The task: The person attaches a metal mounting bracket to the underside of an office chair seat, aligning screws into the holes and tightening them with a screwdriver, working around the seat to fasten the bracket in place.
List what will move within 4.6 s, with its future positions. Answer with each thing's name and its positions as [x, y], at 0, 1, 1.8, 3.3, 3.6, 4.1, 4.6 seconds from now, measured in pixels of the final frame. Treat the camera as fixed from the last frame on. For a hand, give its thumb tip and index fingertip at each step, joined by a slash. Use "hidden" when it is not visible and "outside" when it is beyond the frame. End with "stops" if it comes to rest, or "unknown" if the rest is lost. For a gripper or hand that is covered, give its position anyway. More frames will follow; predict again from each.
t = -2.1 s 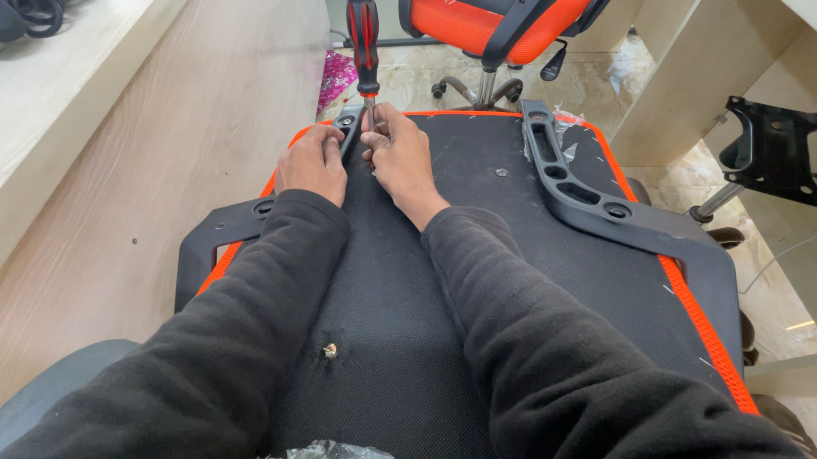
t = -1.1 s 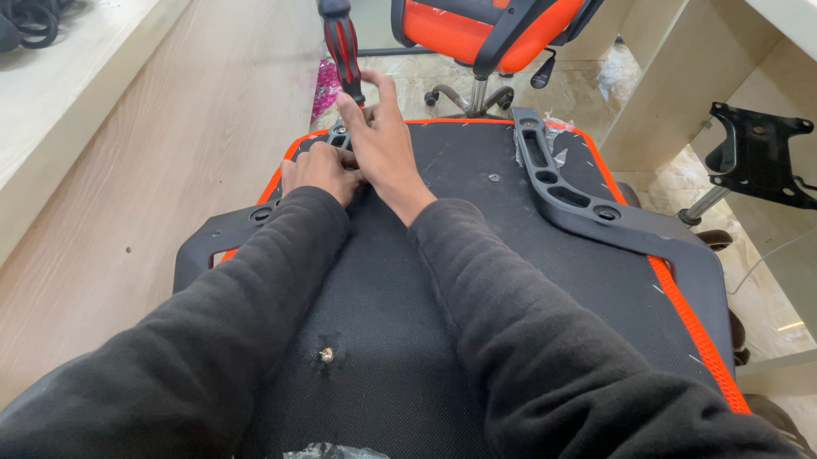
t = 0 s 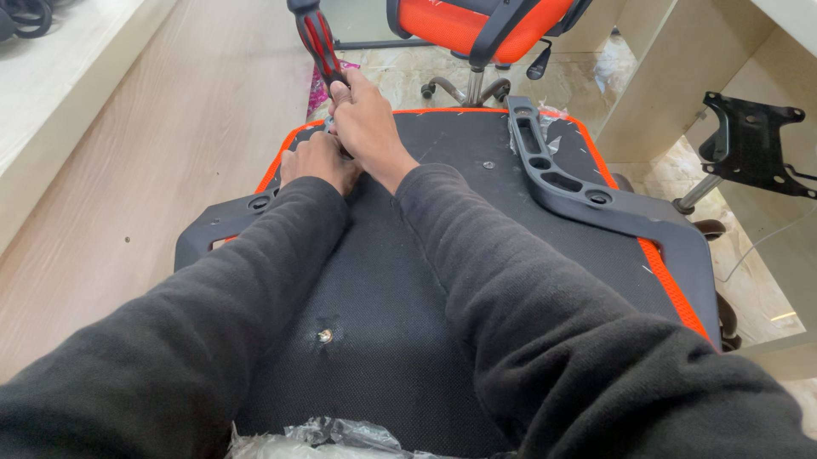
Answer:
red and black screwdriver: [331, 69] [332, 76] [332, 75] [339, 87] [340, 83] [348, 84] [333, 89]
left hand: [363, 158]/[344, 158] [358, 159]/[349, 156] [358, 147]/[348, 141] [367, 164]/[349, 157] [364, 167]/[351, 157] [363, 169]/[355, 156] [364, 161]/[353, 150]
right hand: [333, 84]/[328, 86] [327, 83]/[334, 78] [322, 82]/[333, 70] [345, 127]/[348, 122] [341, 121]/[338, 129] [351, 119]/[343, 123] [342, 123]/[345, 123]

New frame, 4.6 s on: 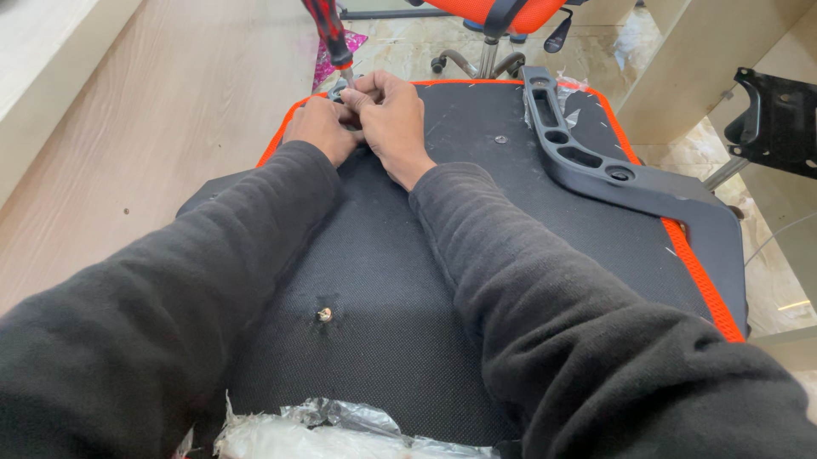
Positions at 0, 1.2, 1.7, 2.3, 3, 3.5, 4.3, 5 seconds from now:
red and black screwdriver: [340, 54] [345, 49] [343, 46] [350, 46] [352, 60] [350, 61] [356, 49] [338, 61]

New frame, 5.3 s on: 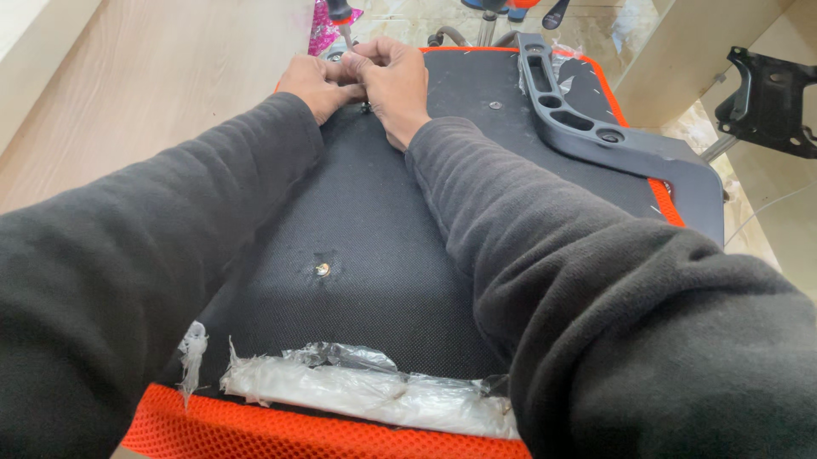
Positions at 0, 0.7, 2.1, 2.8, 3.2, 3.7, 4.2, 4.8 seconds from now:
left hand: [367, 92]/[362, 81] [365, 84]/[358, 78] [367, 86]/[356, 83] [364, 98]/[352, 96] [366, 99]/[350, 87] [366, 103]/[349, 93] [367, 102]/[348, 99] [373, 106]/[356, 88]

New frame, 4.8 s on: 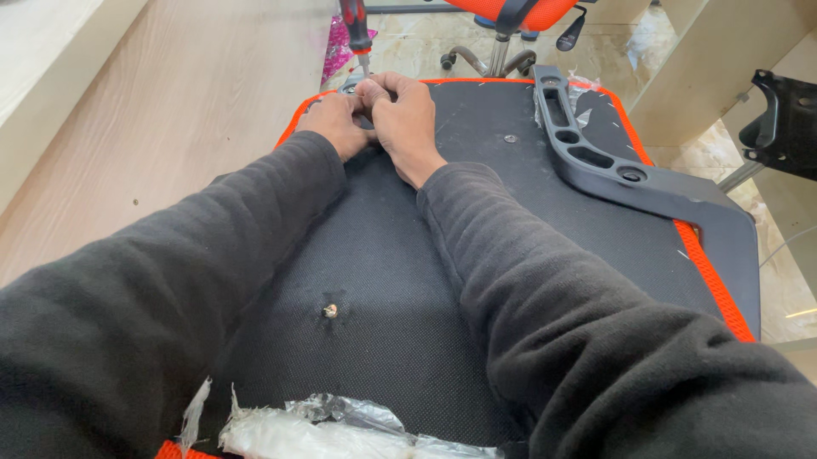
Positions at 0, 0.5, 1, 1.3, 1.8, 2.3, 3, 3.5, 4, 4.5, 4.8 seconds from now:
red and black screwdriver: [360, 43] [341, 42] [352, 43] [349, 43] [353, 47] [364, 46] [362, 41] [370, 40] [361, 39] [361, 35] [347, 40]
left hand: [385, 134]/[368, 115] [382, 131]/[368, 118] [383, 127]/[371, 116] [376, 114]/[373, 109] [375, 118]/[363, 111] stops
right hand: [366, 83]/[360, 92] [354, 83]/[360, 82] [357, 81]/[359, 84] [361, 84]/[363, 81] [355, 85]/[362, 84] [366, 80]/[368, 78] [363, 76]/[367, 75] [368, 75]/[365, 81] [361, 79]/[362, 79] [359, 77]/[367, 76] [357, 83]/[365, 85]

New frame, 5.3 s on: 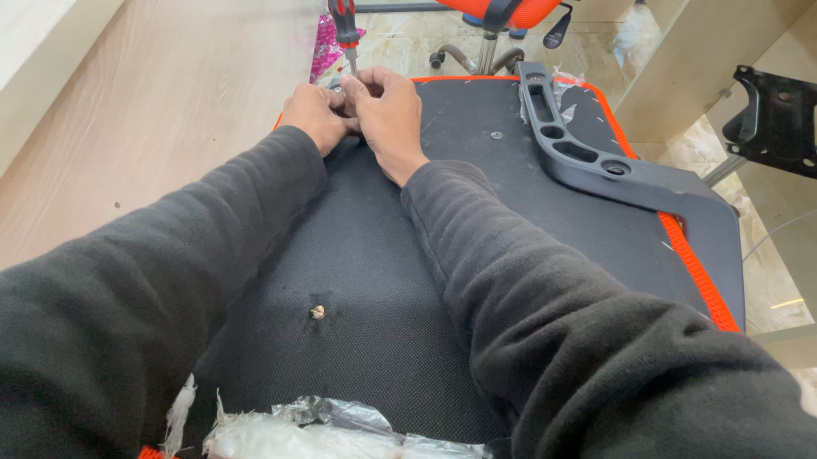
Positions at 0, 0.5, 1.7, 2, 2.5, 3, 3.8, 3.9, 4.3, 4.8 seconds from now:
red and black screwdriver: [347, 38] [352, 31] [338, 44] [344, 42] [333, 44] [337, 41] [344, 41] [344, 42] [330, 43] [334, 42]

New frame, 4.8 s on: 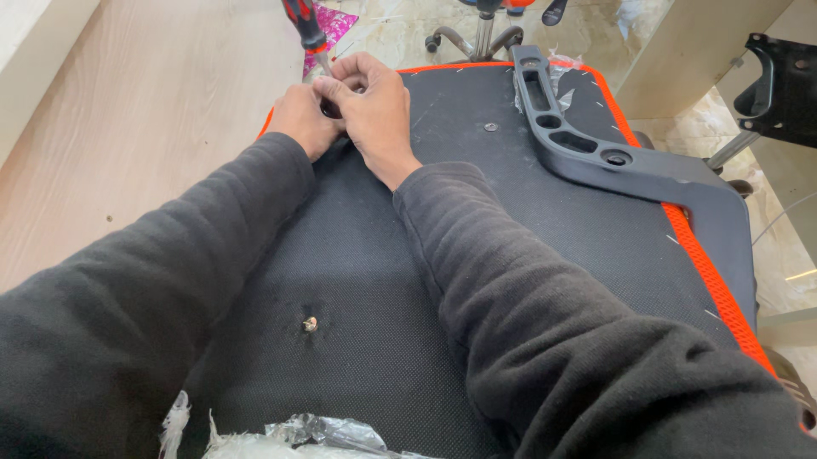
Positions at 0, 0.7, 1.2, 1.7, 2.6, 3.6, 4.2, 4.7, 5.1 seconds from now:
red and black screwdriver: [313, 40] [330, 30] [356, 23] [271, 69] [274, 80] [279, 83] stops
left hand: [351, 124]/[335, 110] [354, 122]/[345, 113] [357, 132]/[348, 122] [285, 50]/[293, 83] [278, 61]/[277, 83] [287, 65]/[289, 87] stops
right hand: [321, 82]/[327, 79] [328, 74]/[338, 72] [366, 65]/[359, 70] [322, 101]/[325, 119] [349, 129]/[339, 126] [354, 122]/[338, 114] [347, 126]/[348, 118] [345, 128]/[343, 115] [349, 126]/[335, 114]

